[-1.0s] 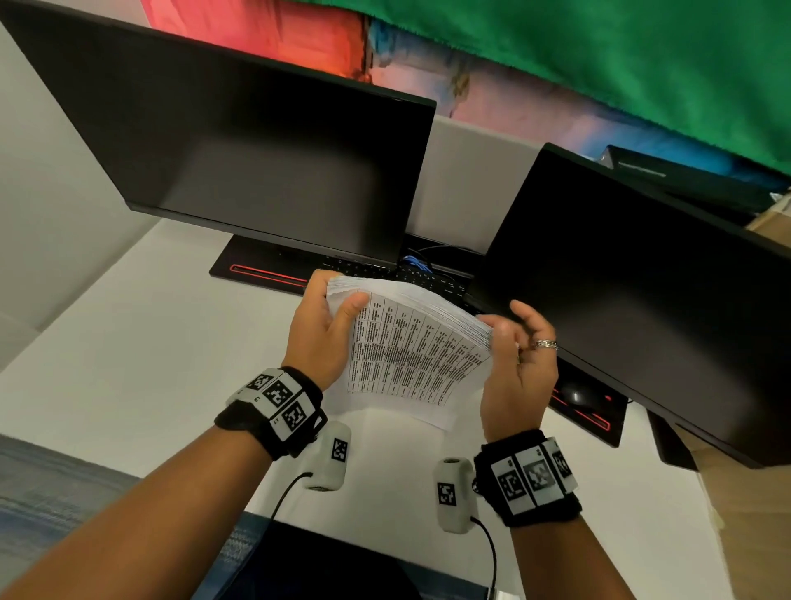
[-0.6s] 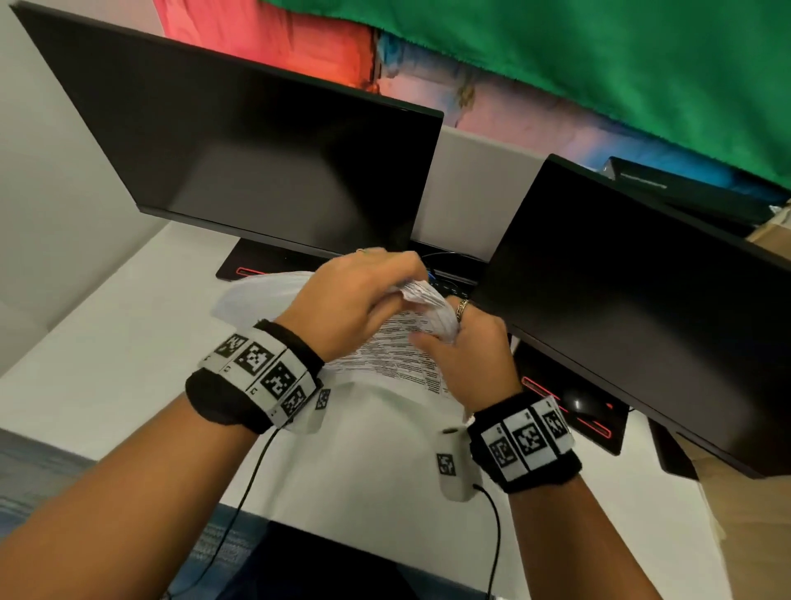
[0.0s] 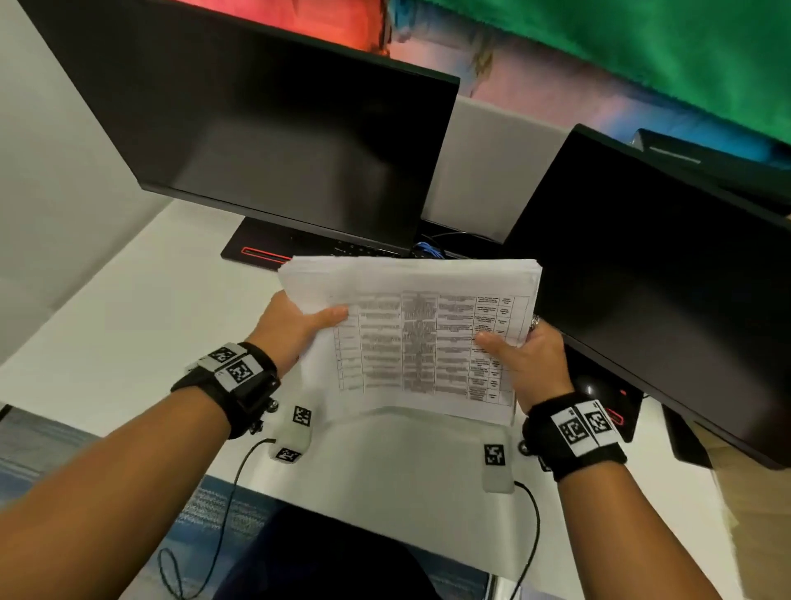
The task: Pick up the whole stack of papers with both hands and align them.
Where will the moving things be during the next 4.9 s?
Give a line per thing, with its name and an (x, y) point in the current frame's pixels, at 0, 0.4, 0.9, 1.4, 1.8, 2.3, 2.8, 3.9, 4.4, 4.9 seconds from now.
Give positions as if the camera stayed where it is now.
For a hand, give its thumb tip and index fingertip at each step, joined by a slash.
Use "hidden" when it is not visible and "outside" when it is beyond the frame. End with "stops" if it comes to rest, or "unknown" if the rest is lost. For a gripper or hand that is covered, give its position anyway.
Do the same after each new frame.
stack of printed papers: (414, 338) (414, 360) (420, 347) (421, 344) (424, 346) (426, 345) (425, 344) (435, 327) (418, 299) (407, 337)
left hand: (354, 310)/(347, 291) (360, 347)/(343, 326) (348, 303)/(342, 297) (340, 286)/(347, 280) (342, 283)/(353, 286) (336, 278)/(348, 285) (341, 276)/(349, 281) (412, 326)/(407, 269) (368, 279)/(356, 263) (351, 283)/(341, 274)
right hand: (477, 337)/(481, 317) (459, 382)/(483, 365) (489, 353)/(525, 333) (497, 347)/(504, 337) (506, 348)/(502, 350) (483, 354)/(502, 335) (488, 346)/(509, 333) (462, 313)/(476, 299) (454, 317)/(472, 292) (438, 343)/(481, 312)

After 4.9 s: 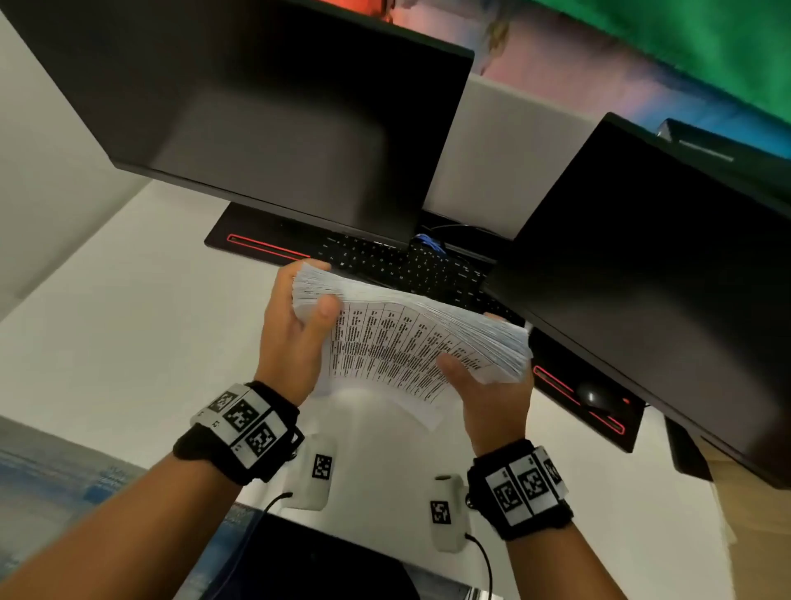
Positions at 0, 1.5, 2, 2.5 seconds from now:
stack of printed papers: (403, 349) (313, 349) (237, 337) (240, 338)
left hand: (342, 290)/(331, 276) (247, 324)/(245, 323) (171, 312)/(171, 303) (173, 312)/(171, 300)
right hand: (438, 356)/(486, 322) (358, 346)/(360, 345) (297, 338)/(297, 347) (295, 348)/(294, 344)

